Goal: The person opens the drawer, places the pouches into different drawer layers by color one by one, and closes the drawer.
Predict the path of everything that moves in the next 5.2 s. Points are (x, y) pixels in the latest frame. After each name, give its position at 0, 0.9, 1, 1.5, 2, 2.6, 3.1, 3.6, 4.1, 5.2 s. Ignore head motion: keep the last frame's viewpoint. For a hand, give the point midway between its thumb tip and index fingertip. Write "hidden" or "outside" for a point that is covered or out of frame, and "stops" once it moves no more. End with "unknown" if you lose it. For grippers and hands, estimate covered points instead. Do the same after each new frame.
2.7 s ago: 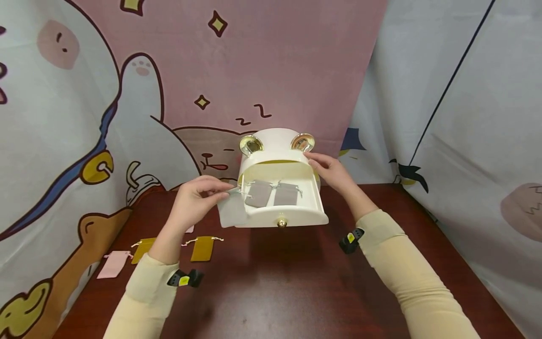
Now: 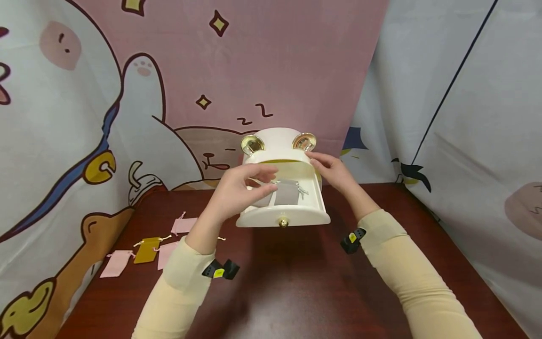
cream drawer with arched front and gold knob: (283, 205) (283, 205) (283, 205) (283, 205) (281, 204) (282, 192) (281, 181) (281, 175) stops
left hand: (283, 180) (289, 226) (290, 228) (294, 230) (291, 224) (290, 209) (290, 191) (290, 183) (289, 178) (288, 190)

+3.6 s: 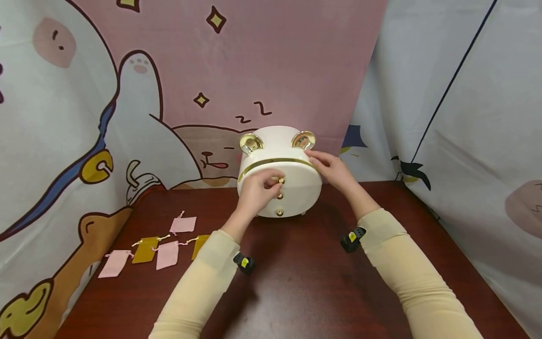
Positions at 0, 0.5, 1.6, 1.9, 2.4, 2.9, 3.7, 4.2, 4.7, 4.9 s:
cream rectangular drawer with gold knob: (280, 197) (280, 197) (280, 197) (280, 197) (281, 195) (280, 195) (281, 200) (280, 205) (282, 209) (281, 211)
left hand: (289, 181) (288, 177) (287, 189) (287, 196) (288, 197) (289, 197) (290, 208) (289, 222) (292, 230) (292, 234)

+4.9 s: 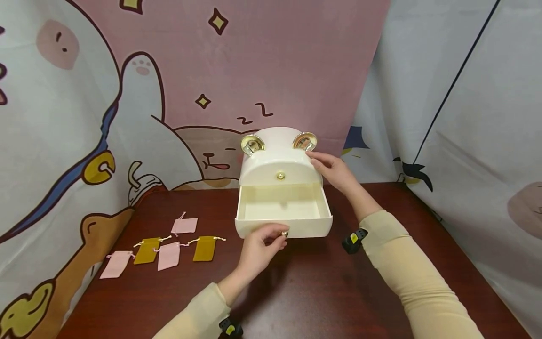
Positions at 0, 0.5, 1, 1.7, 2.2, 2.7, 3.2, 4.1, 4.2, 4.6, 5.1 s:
left hand: (293, 235) (293, 242) (295, 246) (292, 247) (270, 243) (233, 236) (208, 231) (214, 233) (216, 234) (215, 237) (215, 240)

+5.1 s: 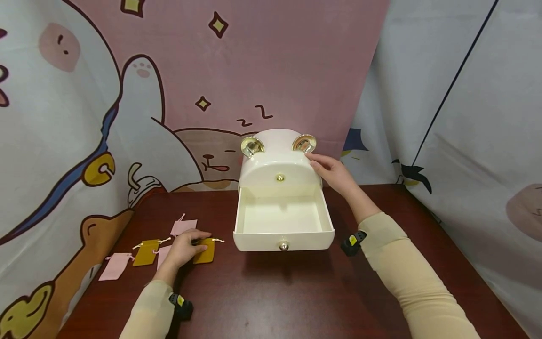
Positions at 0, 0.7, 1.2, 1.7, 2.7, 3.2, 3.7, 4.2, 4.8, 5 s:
mustard yellow drawstring pouch: (205, 251) (205, 251) (210, 237) (212, 223) (250, 209) (279, 208) (295, 210) (300, 209) (302, 223) (302, 223)
left hand: (214, 241) (215, 241) (216, 227) (216, 211) (257, 194) (288, 195) (305, 196) stops

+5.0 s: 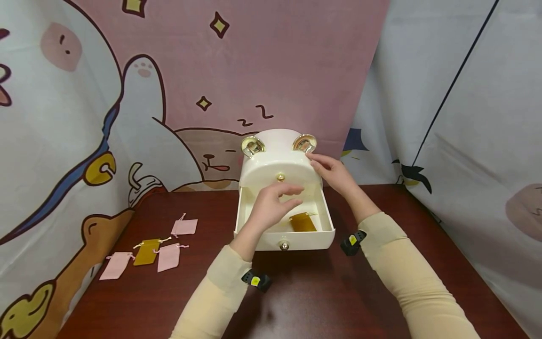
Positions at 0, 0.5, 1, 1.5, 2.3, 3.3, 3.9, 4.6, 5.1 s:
left hand: (308, 194) (289, 198) (262, 199) (238, 205) (200, 220) (163, 227) (158, 237) (156, 245) (156, 244)

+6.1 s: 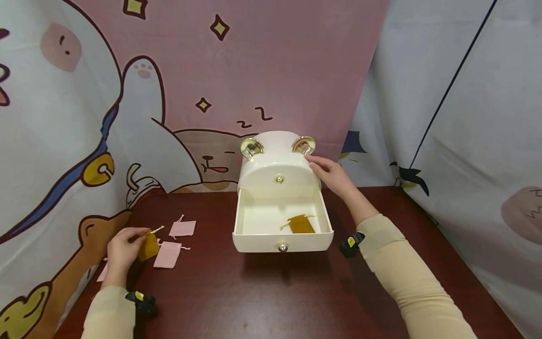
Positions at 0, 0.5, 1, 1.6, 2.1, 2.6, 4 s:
mustard yellow drawstring pouch: (148, 247) (152, 237) (170, 230) (199, 224) (218, 216) (236, 209) (269, 222)
left hand: (150, 234) (152, 223) (170, 216) (202, 208) (223, 200) (248, 192) (278, 196)

